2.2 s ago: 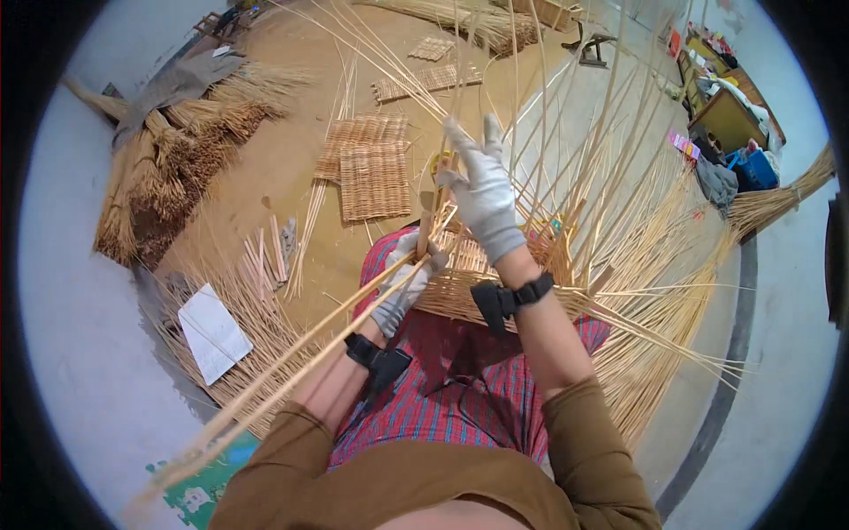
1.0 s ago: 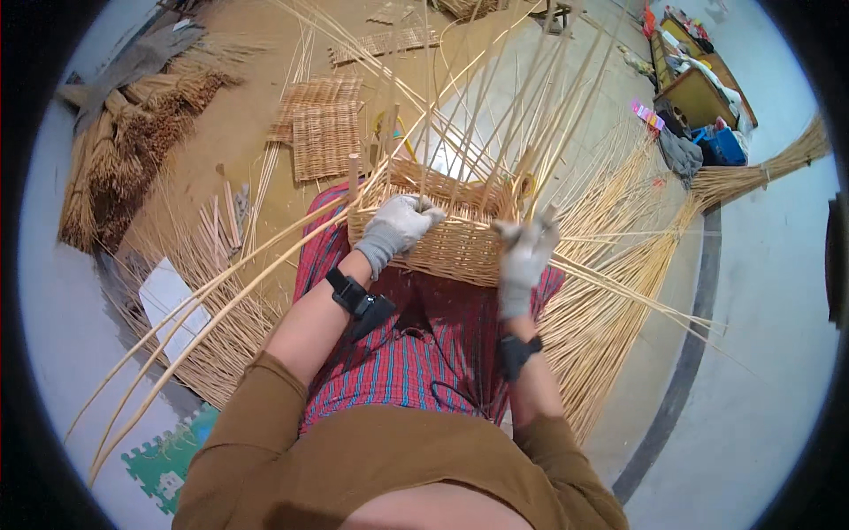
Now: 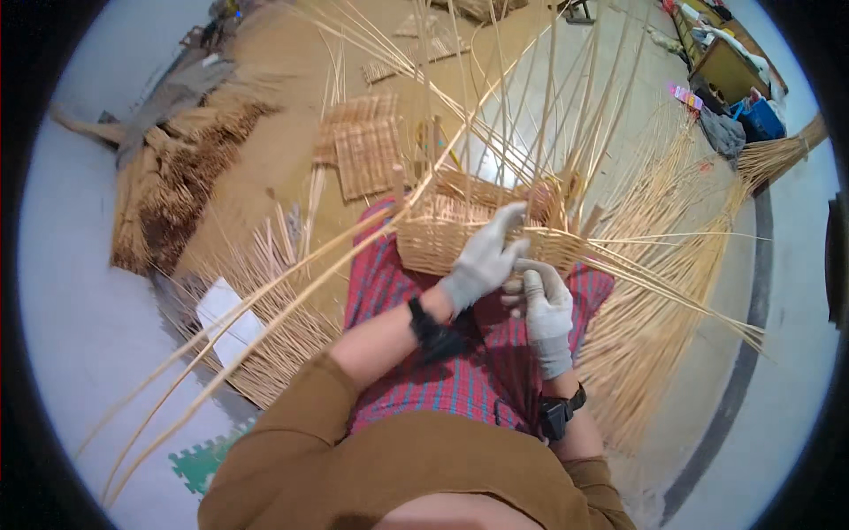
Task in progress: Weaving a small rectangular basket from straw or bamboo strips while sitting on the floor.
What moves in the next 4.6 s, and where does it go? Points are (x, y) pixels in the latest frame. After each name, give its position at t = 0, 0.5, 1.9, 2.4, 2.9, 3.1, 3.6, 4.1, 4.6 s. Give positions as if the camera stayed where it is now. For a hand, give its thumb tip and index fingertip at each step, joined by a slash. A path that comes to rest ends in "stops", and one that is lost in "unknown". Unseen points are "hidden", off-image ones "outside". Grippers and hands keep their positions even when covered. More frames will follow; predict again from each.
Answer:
long thin weaving strip: (239, 358) (248, 324) (449, 93) (539, 241) (524, 233) (445, 100) (623, 214) (565, 146) hidden
left hand: (519, 237)/(516, 215) (399, 245)/(390, 212) (445, 207)/(443, 204) (463, 206)/(449, 209) (500, 218)/(493, 209) (500, 215)/(494, 217) (531, 258)/(555, 215) (538, 249)/(563, 217) (456, 252)/(457, 237)
right hand: (531, 280)/(524, 269) (415, 143)/(439, 134) (480, 166)/(483, 138) (538, 232)/(531, 224) (550, 211)/(558, 194) (534, 165)/(547, 126) (601, 216)/(620, 201) (604, 181)/(602, 162) (589, 241)/(603, 212)

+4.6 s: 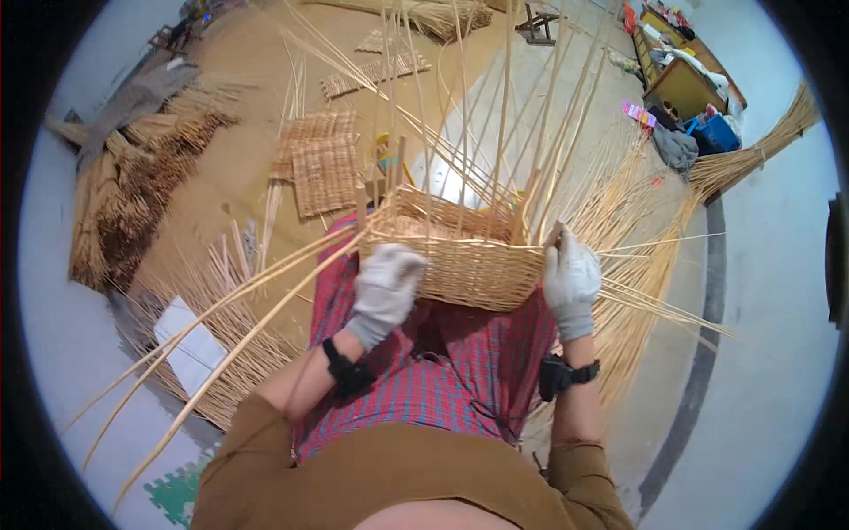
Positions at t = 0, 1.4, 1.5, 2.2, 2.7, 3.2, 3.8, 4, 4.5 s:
rectangular woven basket: (454, 249) (449, 249) (446, 248) (436, 246) (440, 246) (451, 248) (449, 252) (441, 252) (453, 251)
long thin weaving strip: (223, 360) (483, 254) (493, 248) (391, 133) (532, 251) (466, 149) (582, 279) (527, 176) hidden
long thin weaving strip: (183, 338) (183, 338) (241, 297) (297, 386) (283, 392) stops
long thin weaving strip: (192, 323) (192, 323) (221, 267) (177, 349) stops
left hand: (422, 272)/(424, 257) (342, 201)/(364, 191) (365, 214)/(371, 206) (395, 237)/(380, 222) (379, 242)/(367, 223) (444, 237)/(433, 246) (465, 224)/(461, 205) (498, 233)/(489, 233) (439, 251)/(434, 242)
right hand: (550, 257)/(563, 230) (516, 221)/(481, 247) (497, 230)/(477, 243) (404, 166)/(398, 136) (502, 241)/(503, 230) (474, 181)/(484, 161) (550, 254)/(555, 252) (531, 204)/(545, 183) (489, 281)/(486, 259)

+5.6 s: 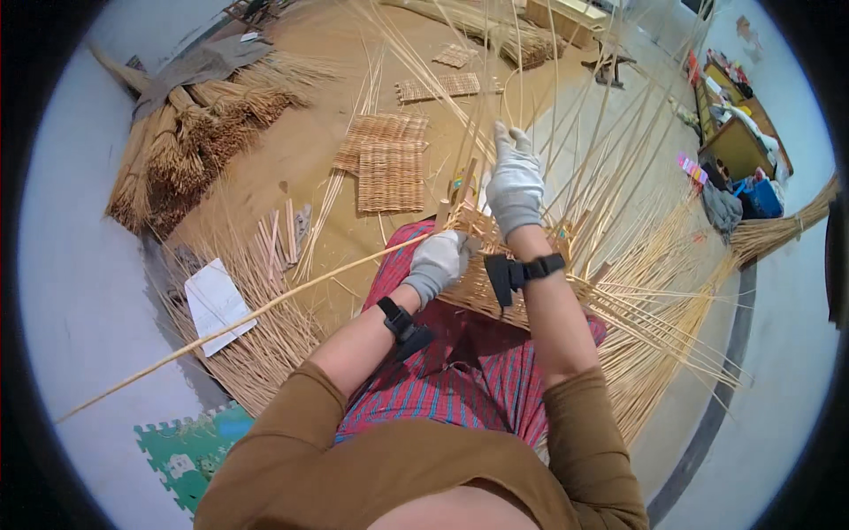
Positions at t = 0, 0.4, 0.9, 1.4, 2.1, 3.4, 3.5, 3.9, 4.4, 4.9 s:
long thin weaving strip: (504, 139) (520, 158) (614, 304) (616, 311) (639, 317) hidden hidden hidden hidden hidden
long thin weaving strip: (239, 322) (239, 322) (239, 322) (239, 322) (239, 322) (239, 322) (239, 322) (239, 322) (459, 266) (539, 236)
left hand: (474, 247)/(462, 249) (480, 244)/(465, 250) (494, 236)/(483, 237) (521, 248)/(514, 247) (543, 254)/(547, 234) (593, 229)/(598, 209) (615, 232)/(621, 208) (461, 283)/(468, 277) (415, 185)/(446, 211) (453, 239)/(451, 228)
right hand: (517, 172)/(505, 135) (531, 166)/(561, 137) (566, 280)/(562, 272) (583, 284)/(586, 278) (632, 297)/(633, 298) (572, 272)/(585, 276) (574, 270)/(586, 276) (582, 256)/(601, 253) (435, 300)/(435, 302) (513, 237)/(517, 234)

